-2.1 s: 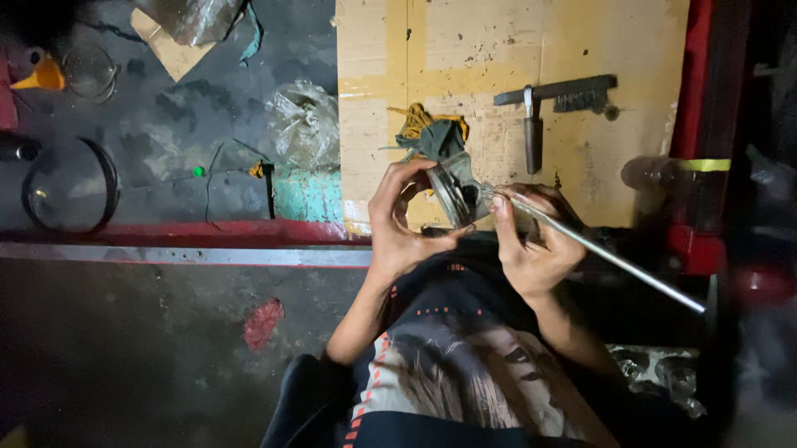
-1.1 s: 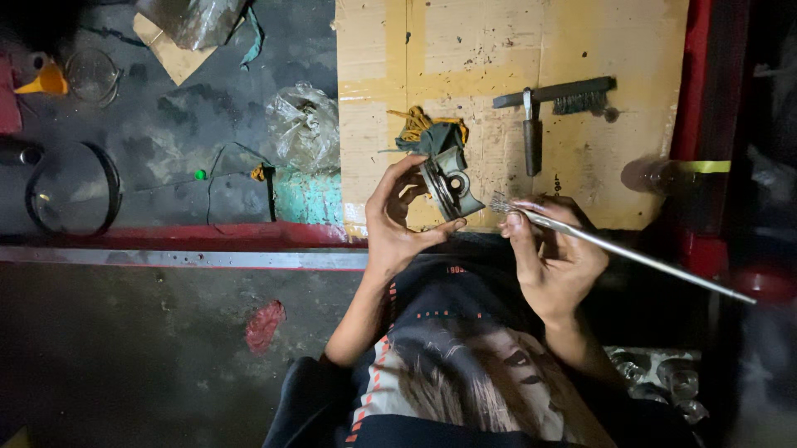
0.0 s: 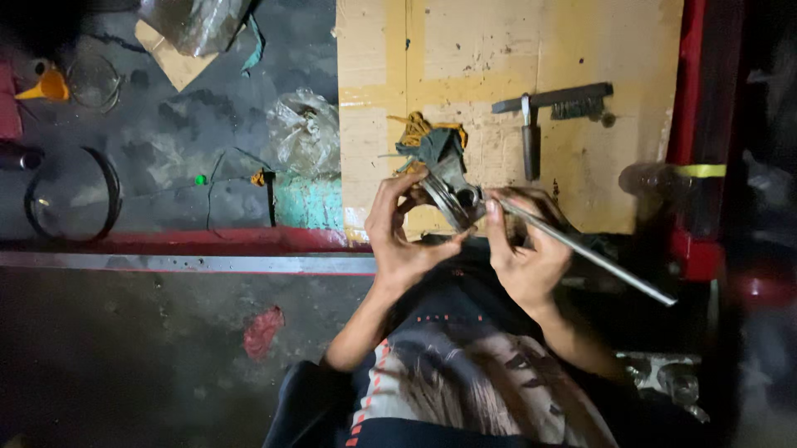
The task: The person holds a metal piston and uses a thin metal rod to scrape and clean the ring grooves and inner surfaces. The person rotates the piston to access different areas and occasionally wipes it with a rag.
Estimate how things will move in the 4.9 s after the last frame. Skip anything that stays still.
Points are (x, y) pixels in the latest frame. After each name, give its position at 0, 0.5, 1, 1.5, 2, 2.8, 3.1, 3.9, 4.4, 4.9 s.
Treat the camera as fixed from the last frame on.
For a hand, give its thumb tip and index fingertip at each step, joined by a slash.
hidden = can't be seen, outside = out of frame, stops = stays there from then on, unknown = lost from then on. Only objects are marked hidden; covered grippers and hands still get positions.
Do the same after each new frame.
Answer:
thin metal rod: (574, 245) (586, 225) (649, 243) (600, 294) (587, 282) (570, 270) (580, 266) (588, 280) (572, 258) (577, 244)
left hand: (461, 232)/(424, 175) (463, 231)/(419, 177) (465, 235)/(416, 177) (465, 232)/(420, 179) (465, 228)/(415, 182) (458, 218)/(407, 178) (460, 222)/(410, 179) (464, 232)/(419, 174) (461, 221)/(424, 181) (450, 220)/(417, 181)
right hand: (495, 202)/(501, 188) (506, 190)/(511, 177) (536, 206)/(544, 190) (499, 240)/(512, 223) (481, 232)/(490, 220) (477, 214)/(483, 205) (478, 216)/(484, 203) (485, 223)/(491, 213) (485, 209)/(492, 196) (478, 209)/(482, 195)

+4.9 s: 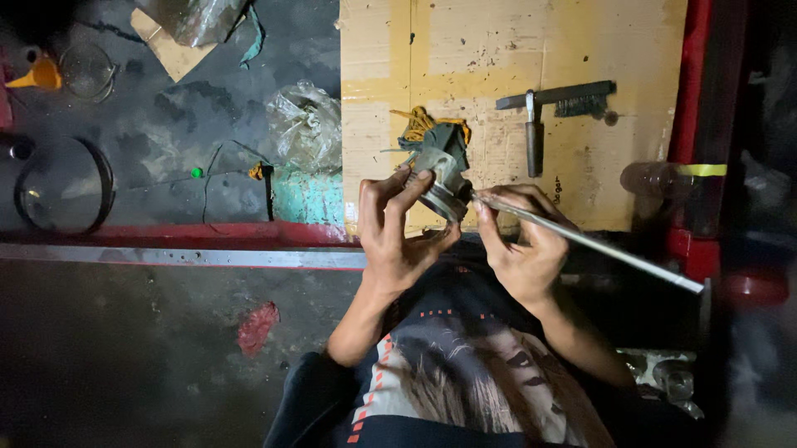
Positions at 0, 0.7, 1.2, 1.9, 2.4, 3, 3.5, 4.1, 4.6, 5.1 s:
metal piston: (443, 185) (446, 186) (463, 195) (465, 190) (469, 190) (428, 146) (426, 117) (427, 115) (442, 139) (433, 154)
thin metal rod: (583, 240) (565, 228) (639, 184) (596, 252) (678, 176) (551, 111) (482, 86) (463, 84) stops
dark green rag: (443, 141) (443, 141) (443, 141) (443, 141) (443, 141) (443, 141) (443, 141) (446, 135) (467, 146) (452, 165)
left hand: (454, 215)/(423, 174) (450, 215)/(433, 161) (458, 237)/(453, 164) (458, 224)/(456, 167) (465, 235)/(457, 159) (410, 160)/(412, 113) (431, 117)/(413, 73) (404, 100)/(422, 93) (429, 134)/(422, 128) (429, 150)/(419, 136)
right hand: (483, 204)/(487, 190) (484, 185)/(490, 175) (523, 180)/(532, 166) (488, 188)/(495, 186) (577, 156)/(587, 145) (473, 138)/(471, 126) (457, 129)/(462, 109) (433, 147)/(425, 120) (472, 173)/(487, 159) (453, 176)/(459, 167)

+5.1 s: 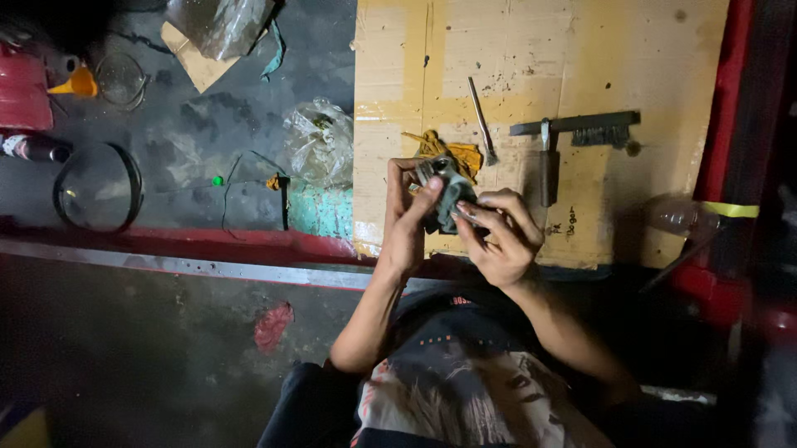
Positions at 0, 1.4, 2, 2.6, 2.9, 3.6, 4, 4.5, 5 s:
metal piston: (441, 184) (450, 167) (446, 155) (452, 152) (461, 156) (481, 173) (479, 175) (482, 182) (477, 185)
dark green rag: (453, 209) (503, 207) (491, 202) (480, 199) (490, 204) stops
left hand: (436, 182)/(428, 164) (463, 186)/(429, 144) (460, 172)/(427, 124) (464, 178)/(432, 119) (469, 190)/(439, 120) (476, 212)/(458, 127) (473, 204)/(460, 133) (470, 219)/(464, 143) (467, 217)/(454, 133)
right hand: (459, 207)/(465, 201) (490, 180)/(496, 173) (472, 157)/(494, 123) (465, 180)/(472, 160) (480, 156)/(482, 132) (486, 188)/(491, 170) (484, 191)/(486, 172) (490, 200)/(487, 188) (496, 202)/(495, 200)

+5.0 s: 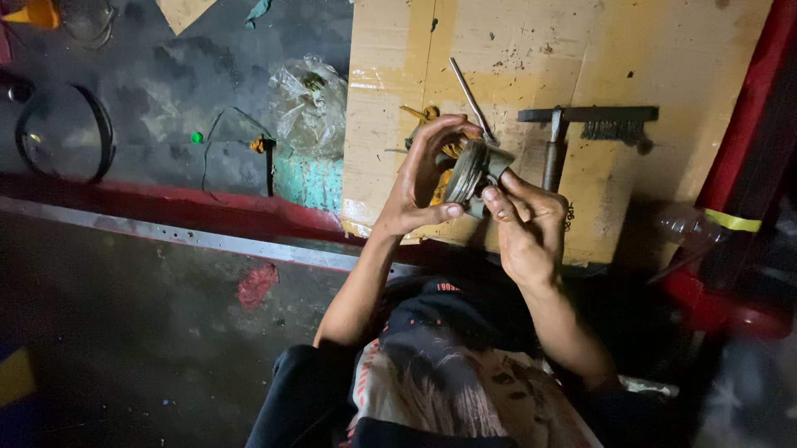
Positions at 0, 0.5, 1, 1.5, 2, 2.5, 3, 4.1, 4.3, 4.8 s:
metal piston: (477, 177) (471, 180) (473, 193) (475, 195) (470, 176) (462, 162) (439, 169) (439, 144) (438, 167) (446, 182)
left hand: (463, 212)/(458, 117) (456, 216)/(460, 135) (448, 228)/(471, 164) (452, 230)/(474, 177) (447, 216)/(463, 127) (455, 197)/(434, 102) (426, 208)/(434, 111) (425, 122)/(427, 120) (433, 139)/(441, 140) (430, 157)/(442, 151)
right hand: (495, 196)/(494, 194) (491, 193)/(495, 180) (493, 215)/(495, 195) (486, 210)/(488, 215) (492, 201)/(497, 185) (477, 182)/(475, 179) (492, 189)/(497, 144) (436, 184)/(459, 148) (452, 194)/(465, 171) (449, 212)/(459, 163)

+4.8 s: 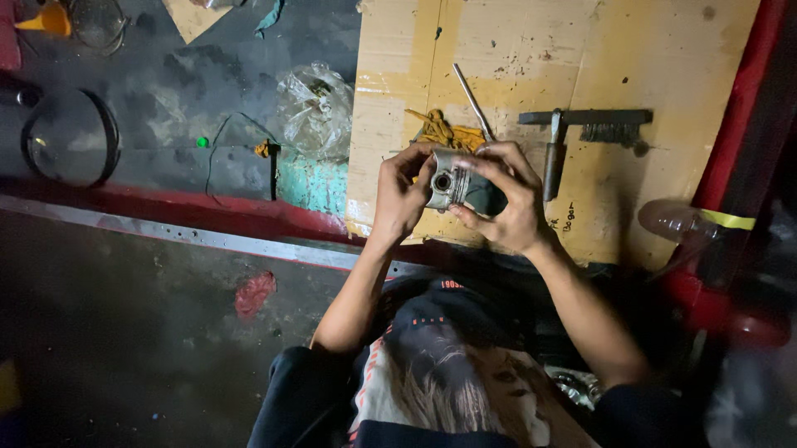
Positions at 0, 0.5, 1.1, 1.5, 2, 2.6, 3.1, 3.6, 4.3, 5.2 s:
metal piston: (450, 180) (440, 151) (455, 160) (465, 179) (441, 168) (439, 148) (439, 154) (439, 162) (451, 191) (450, 202)
thin metal rod: (473, 105) (473, 105) (473, 105) (473, 105) (473, 105) (473, 105) (473, 104) (607, 139) (594, 317) (609, 309)
dark green rag: (486, 195) (486, 195) (506, 183) (493, 217) (499, 172) (484, 169) (505, 174) stops
left hand: (434, 157)/(445, 151) (441, 123)/(453, 109) (441, 140)/(454, 124) (441, 167)/(454, 154) (429, 150)/(442, 134) (436, 131)/(442, 111) (434, 134)/(442, 117) (429, 143)/(436, 127) (425, 174)/(433, 150) (416, 184)/(426, 159)
right hand: (453, 210)/(463, 161) (469, 146)/(481, 116) (512, 195)/(520, 178) (481, 197)/(501, 189) (494, 163)/(493, 142) (477, 123)/(486, 103) (504, 127)/(503, 103) (534, 170)/(543, 160) (495, 236)/(514, 221) (489, 227)/(507, 212)

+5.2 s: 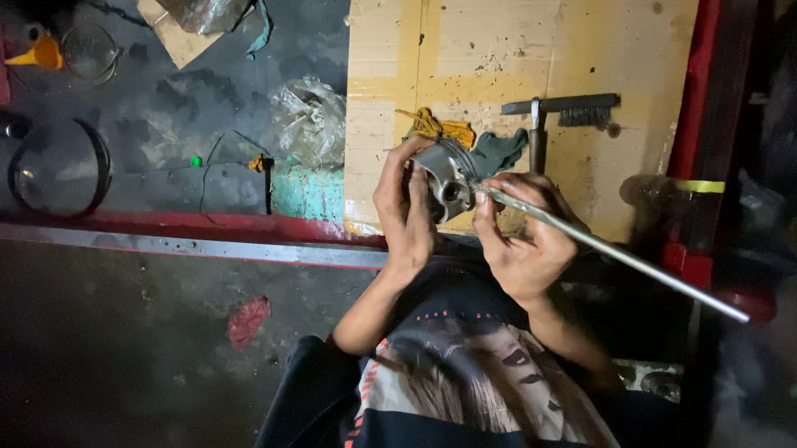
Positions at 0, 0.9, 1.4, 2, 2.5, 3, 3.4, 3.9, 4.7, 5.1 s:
metal piston: (447, 180) (444, 185) (444, 187) (448, 189) (451, 188) (440, 189) (443, 185) (436, 182) (432, 173) (428, 174)
thin metal rod: (606, 249) (596, 260) (609, 249) (592, 185) (601, 204) (604, 239) (598, 265) (582, 249) (573, 210) (563, 224)
left hand: (414, 166)/(422, 142) (414, 181)/(413, 150) (414, 179)/(413, 148) (424, 175)/(429, 149) (450, 194)/(436, 146) (440, 192)/(422, 149) (448, 191)/(416, 147) (440, 190)/(409, 149) (437, 179)/(403, 140) (434, 180)/(403, 138)
right hand: (486, 197)/(502, 180) (481, 212)/(499, 192) (481, 210)/(500, 190) (488, 199)/(498, 179) (494, 210)/(501, 193) (485, 228)/(499, 208) (479, 216)/(498, 199) (470, 207)/(487, 193) (469, 194)/(479, 180) (465, 193)/(475, 179)

